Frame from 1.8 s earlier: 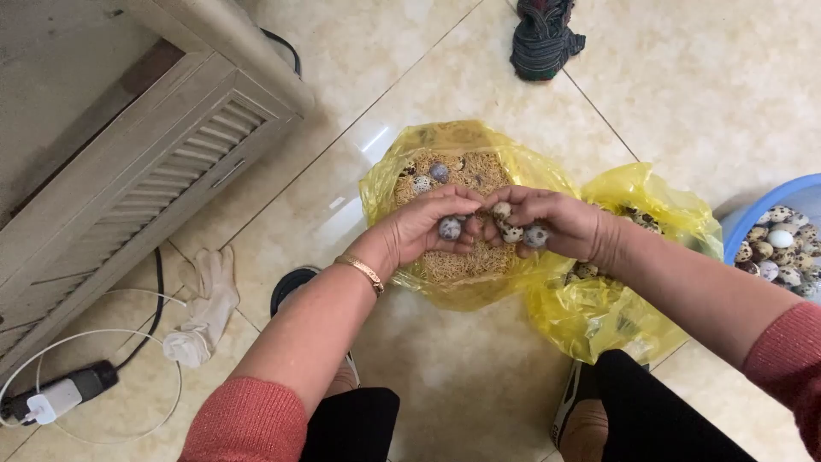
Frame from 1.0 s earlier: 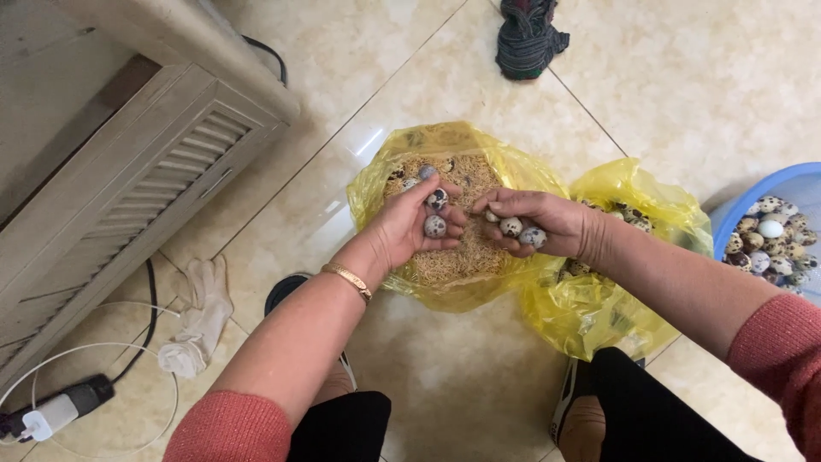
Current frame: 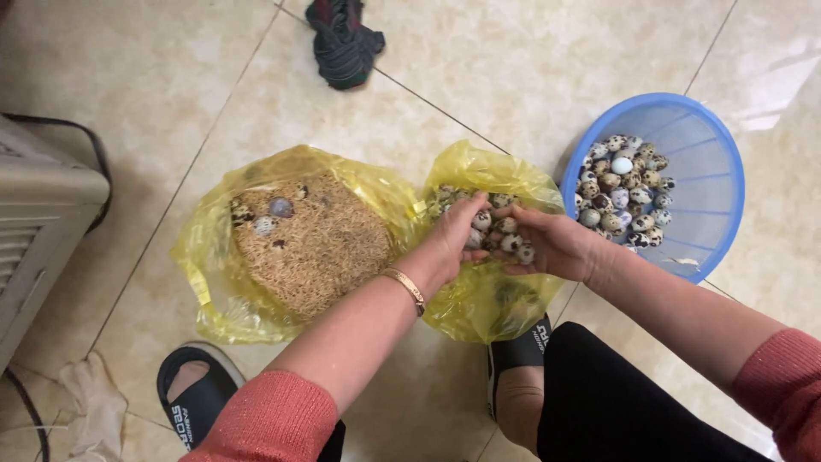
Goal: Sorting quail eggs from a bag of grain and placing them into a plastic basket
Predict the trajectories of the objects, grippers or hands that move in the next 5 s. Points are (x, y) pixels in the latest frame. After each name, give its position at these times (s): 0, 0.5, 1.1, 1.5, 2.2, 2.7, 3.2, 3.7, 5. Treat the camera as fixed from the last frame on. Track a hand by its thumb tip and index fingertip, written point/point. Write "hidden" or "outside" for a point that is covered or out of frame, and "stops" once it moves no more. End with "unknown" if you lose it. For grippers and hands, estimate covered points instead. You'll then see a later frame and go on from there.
left hand: (483, 190)/(487, 206) (489, 188)/(478, 201) (484, 195)/(471, 199) (476, 215)/(471, 219) (483, 301)/(470, 267) (474, 314)/(474, 324) (484, 317)/(481, 313) stops
right hand: (513, 206)/(495, 215) (516, 196)/(498, 204) (522, 230)/(525, 202) (489, 250)/(488, 231) (495, 232)/(482, 223) (564, 268)/(545, 245) (611, 265)/(613, 252) (607, 266)/(614, 254) (603, 189)/(601, 168)

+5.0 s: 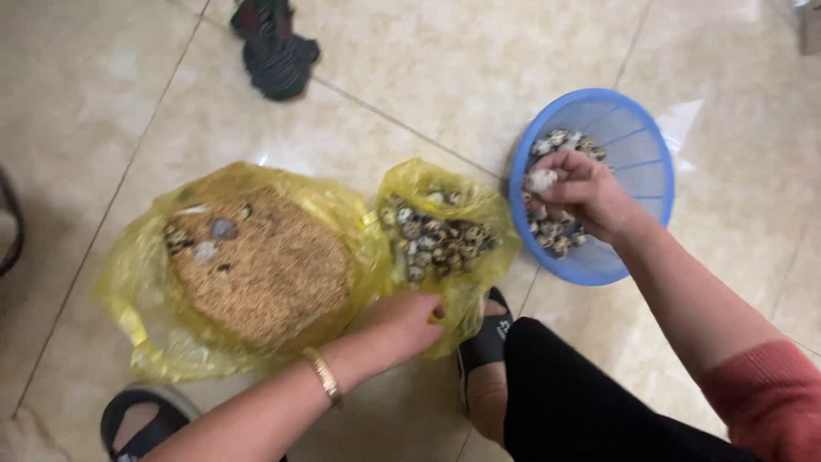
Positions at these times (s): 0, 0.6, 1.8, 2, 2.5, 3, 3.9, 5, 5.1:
pale speckled quail egg: (541, 181) (439, 215) hidden hidden hidden hidden hidden hidden hidden
left hand: (438, 327)/(437, 325) (343, 330)/(356, 299) (168, 248)/(177, 231) (174, 251)/(173, 230) (195, 239)/(199, 239) (209, 250)/(200, 233) (211, 259)/(210, 244) (154, 229)/(183, 216) (153, 228)/(185, 218)
right hand: (540, 191)/(537, 170) (449, 240)/(448, 216) (235, 244)/(230, 232) (227, 237)/(227, 220) (194, 203)/(208, 188) (212, 232)/(189, 204) (251, 206)/(246, 197) (237, 209)/(250, 200) (236, 208)/(253, 199)

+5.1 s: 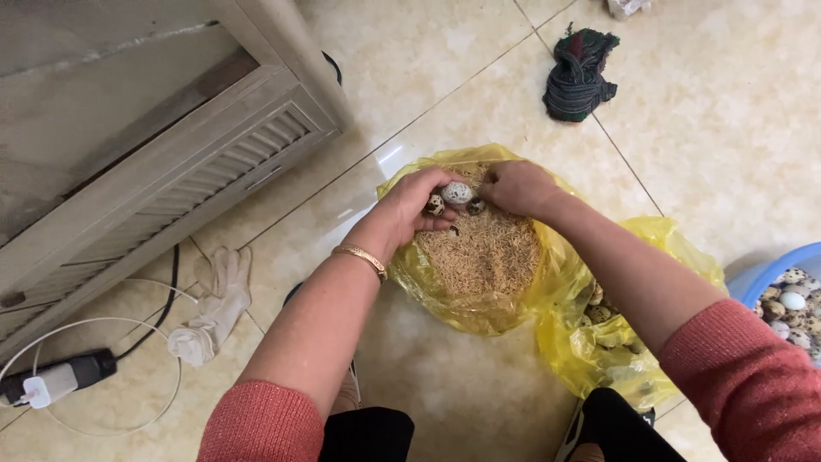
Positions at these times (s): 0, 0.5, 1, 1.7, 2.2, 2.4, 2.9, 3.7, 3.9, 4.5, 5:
pair of white and brown speckled quail eggs: (448, 198) (438, 198) (437, 197) (436, 195) (433, 195) (430, 194) (427, 199) (426, 196) (427, 196) (428, 199) (435, 195)
handful of speckled and bluish quail eggs: hidden hidden (497, 204) (489, 212) (486, 224) (486, 224) (482, 221) hidden hidden hidden hidden
left hand: (449, 175)/(461, 179) (449, 173)/(447, 176) (443, 168)/(448, 177) (441, 167)/(446, 178) (438, 165)/(439, 176) (440, 163)/(438, 174) (440, 170)/(436, 177) (439, 170)/(438, 176) (441, 169)/(440, 174) (440, 170)/(444, 178) (443, 170)/(428, 151)
right hand: (480, 190)/(488, 188) (481, 183)/(484, 181) (472, 175)/(479, 202) (468, 192)/(476, 208) (481, 217)/(476, 213) (476, 199)/(467, 213) (484, 179)/(457, 206) (476, 221)/(478, 224) (480, 238)/(474, 235) (492, 253)/(488, 232) (473, 179)/(477, 154)

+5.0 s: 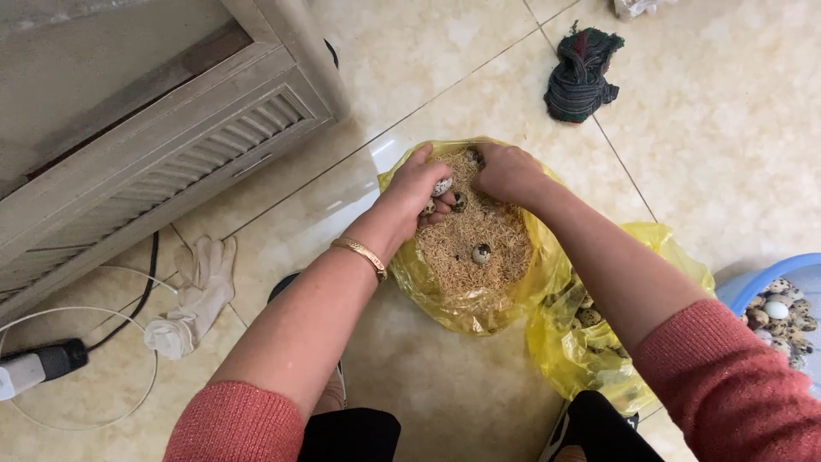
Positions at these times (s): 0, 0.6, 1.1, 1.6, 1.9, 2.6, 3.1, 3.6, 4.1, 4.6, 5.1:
pair of white and brown speckled quail eggs: (436, 194) (436, 192) (435, 194) (434, 193) (431, 197) (467, 221) (586, 268) (613, 318) hidden hidden hidden
handful of speckled and bluish quail eggs: hidden (477, 172) (496, 207) (480, 183) (480, 186) (547, 238) (685, 315) (662, 308) (647, 294) hidden hidden
left hand: (446, 169)/(430, 149) (446, 165)/(429, 152) (444, 164)/(430, 152) (443, 165)/(433, 154) (443, 170)/(447, 168) (470, 182)/(490, 192) (599, 225)/(614, 241) (645, 305)/(642, 299) (690, 279)/(653, 276) (677, 286)/(640, 277) (477, 203)/(483, 187)
right hand: (475, 179)/(479, 154) (485, 182)/(480, 166) (480, 196)/(477, 206) (487, 188)/(483, 175) (476, 198)/(477, 179) (604, 173)/(521, 195) (684, 297)/(656, 275) (660, 298)/(649, 278) (644, 296)/(636, 273) (659, 312)/(649, 279) (500, 205)/(493, 189)

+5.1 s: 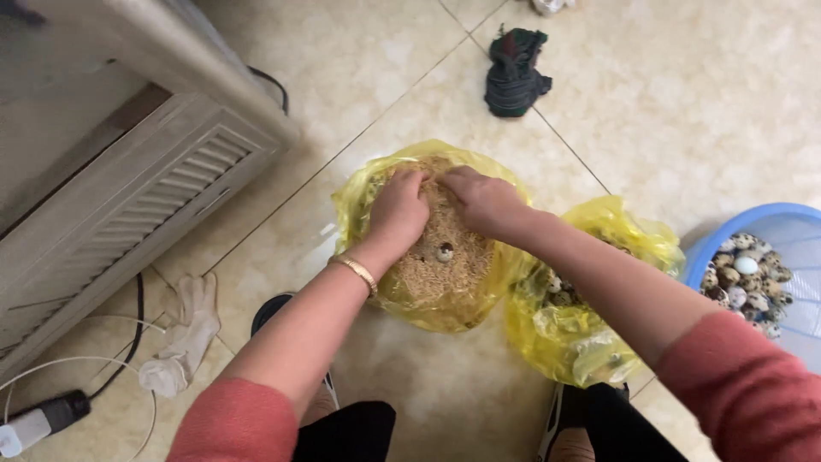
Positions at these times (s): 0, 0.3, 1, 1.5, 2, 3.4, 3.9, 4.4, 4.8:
dark-blotched white quail egg: (444, 253) (444, 253) (444, 253) (444, 253) (444, 253) (444, 253) (438, 244) (431, 236) (422, 225)
left hand: (425, 195)/(430, 179) (407, 181)/(412, 179) (397, 175)/(399, 176) (394, 175)/(397, 176) (406, 191)/(403, 180) (414, 211)/(413, 199) (438, 248)/(443, 235) (430, 246)/(429, 234) (413, 232)/(422, 216)
right hand: (446, 195)/(440, 180) (460, 179)/(453, 169) (446, 195)/(446, 176) (449, 194)/(451, 182) (441, 194)/(448, 188) (434, 205)/(439, 207) (455, 204)/(453, 203) (447, 193)/(431, 195) (452, 187)/(439, 192)

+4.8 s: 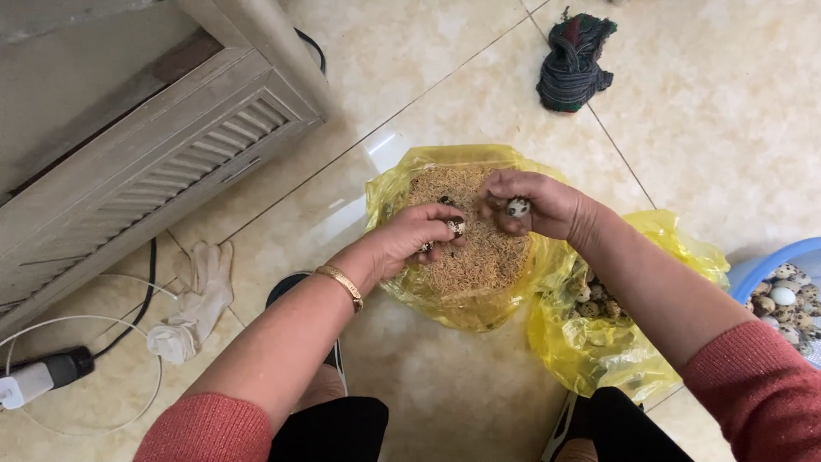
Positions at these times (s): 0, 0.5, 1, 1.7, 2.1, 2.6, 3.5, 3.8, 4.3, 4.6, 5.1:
pair of white speckled quail eggs: (426, 246) hidden hidden (457, 233) (443, 224) (439, 222) (436, 220) (435, 220) (432, 225) (433, 226) (443, 226)
handful of brown speckled quail eggs: hidden hidden hidden hidden hidden hidden (507, 192) (508, 186) (501, 215) (504, 218) (522, 223)
left hand: (451, 236)/(460, 218) (449, 241)/(455, 216) (448, 228)/(454, 207) (476, 209)/(469, 218) (457, 200)/(464, 203) (451, 195)/(459, 200) (449, 192)/(456, 197) (447, 194)/(456, 199) (442, 199)/(455, 205) (441, 200)/(456, 205) (454, 198)/(467, 199)
right hand: (494, 191)/(479, 195) (524, 207)/(510, 193) (518, 214)/(514, 203) (491, 234)/(469, 211) (520, 228)/(510, 217) (505, 227)/(497, 210) (510, 179)/(511, 181) (503, 199)/(509, 185) (499, 213)/(480, 200) (501, 222)/(478, 193) (514, 196)/(491, 192)

